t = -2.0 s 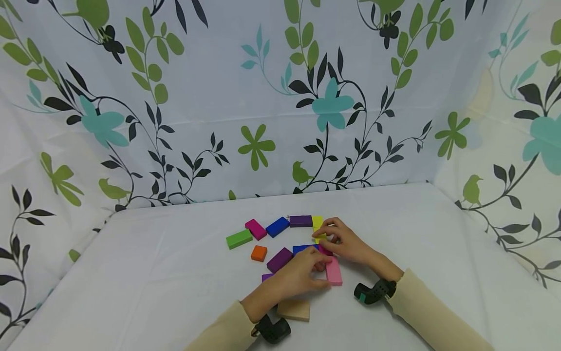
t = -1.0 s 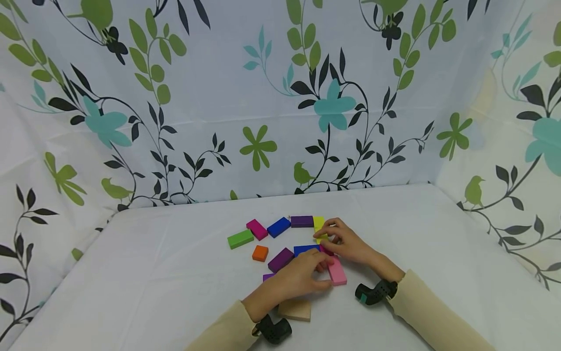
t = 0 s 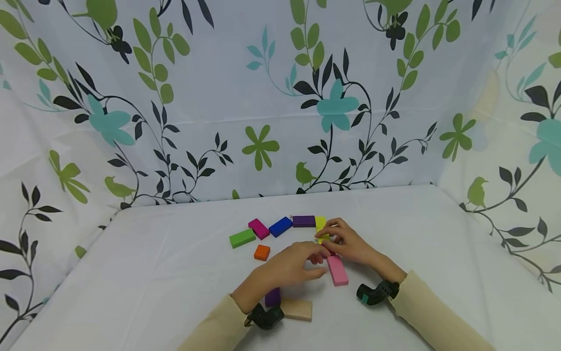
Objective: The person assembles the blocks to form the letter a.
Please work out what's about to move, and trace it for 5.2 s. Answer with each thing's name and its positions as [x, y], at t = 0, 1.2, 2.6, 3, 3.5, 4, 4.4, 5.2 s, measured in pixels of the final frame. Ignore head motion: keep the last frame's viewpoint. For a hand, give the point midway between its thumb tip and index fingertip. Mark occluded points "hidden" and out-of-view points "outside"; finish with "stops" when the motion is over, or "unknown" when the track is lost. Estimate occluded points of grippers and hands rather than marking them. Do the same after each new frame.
left hand: [322, 264] [295, 235] [264, 231] [260, 231] [256, 231] [254, 232] [255, 233] [259, 228]

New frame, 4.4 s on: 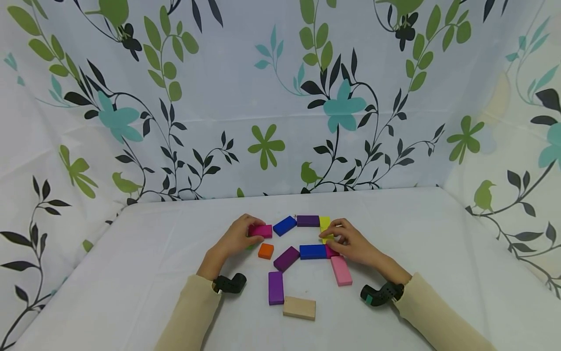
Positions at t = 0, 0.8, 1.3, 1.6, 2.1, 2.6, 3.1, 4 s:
long magenta block: [261, 231] [265, 227] [273, 226] [278, 227] [284, 230] [292, 234] [298, 239] [316, 252]
left hand: [260, 231] [264, 227] [272, 226] [277, 228] [284, 231] [292, 236] [297, 240] [316, 253]

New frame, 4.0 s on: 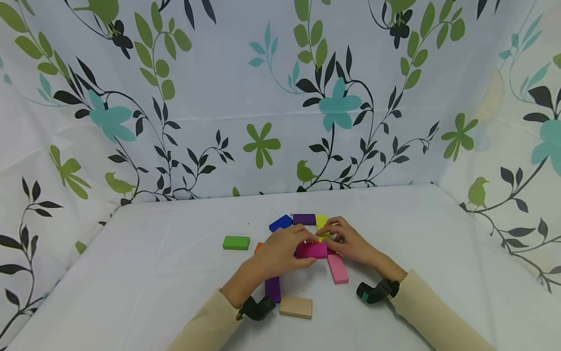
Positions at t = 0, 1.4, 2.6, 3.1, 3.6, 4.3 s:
long magenta block: [312, 251] [331, 289] [330, 301] [329, 303] stops
left hand: [312, 252] [330, 291] [327, 302] [326, 305] [323, 309] [302, 267]

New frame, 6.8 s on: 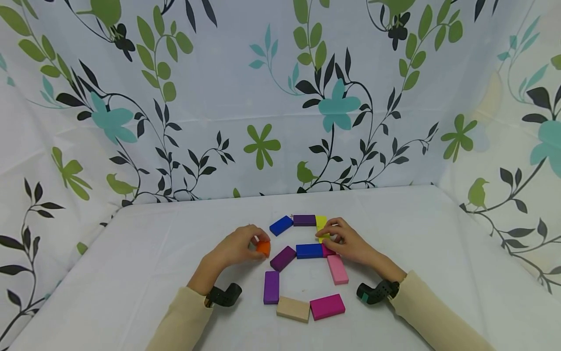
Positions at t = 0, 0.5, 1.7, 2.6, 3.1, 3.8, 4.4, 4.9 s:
small orange block: [264, 249] [269, 243] [288, 249] [304, 261] [318, 269] [340, 281] [345, 286] [347, 287]
left hand: [262, 249] [268, 245] [287, 251] [305, 263] [319, 271] [340, 284] [344, 288] [345, 288]

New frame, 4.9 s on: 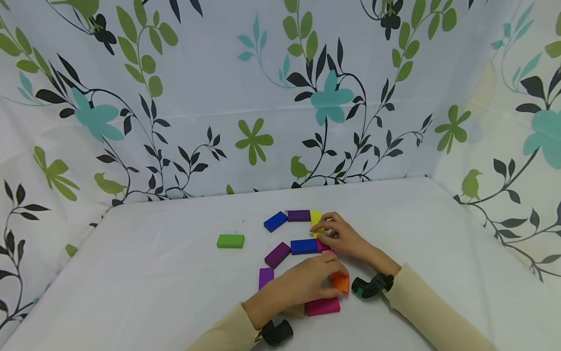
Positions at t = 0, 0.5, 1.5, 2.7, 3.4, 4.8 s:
left hand: [340, 285] [338, 288] [331, 280] [282, 268] [269, 270] [265, 268]
right hand: [310, 234] [311, 234] [310, 234] [310, 235] [310, 235] [291, 231]

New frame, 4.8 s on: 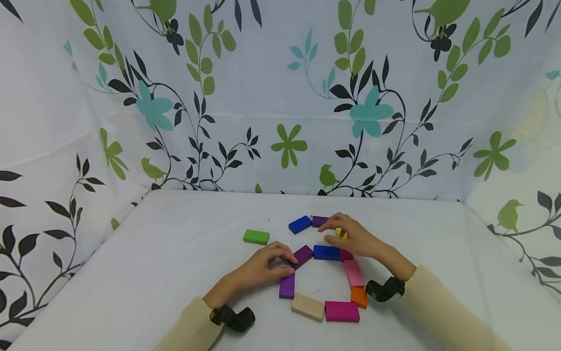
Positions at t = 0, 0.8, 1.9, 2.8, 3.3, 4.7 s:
green block: [256, 237] [256, 237] [256, 237] [258, 238] [262, 238] [285, 235]
right hand: [318, 235] [292, 233] [261, 236] [261, 237] [263, 237] [286, 235]

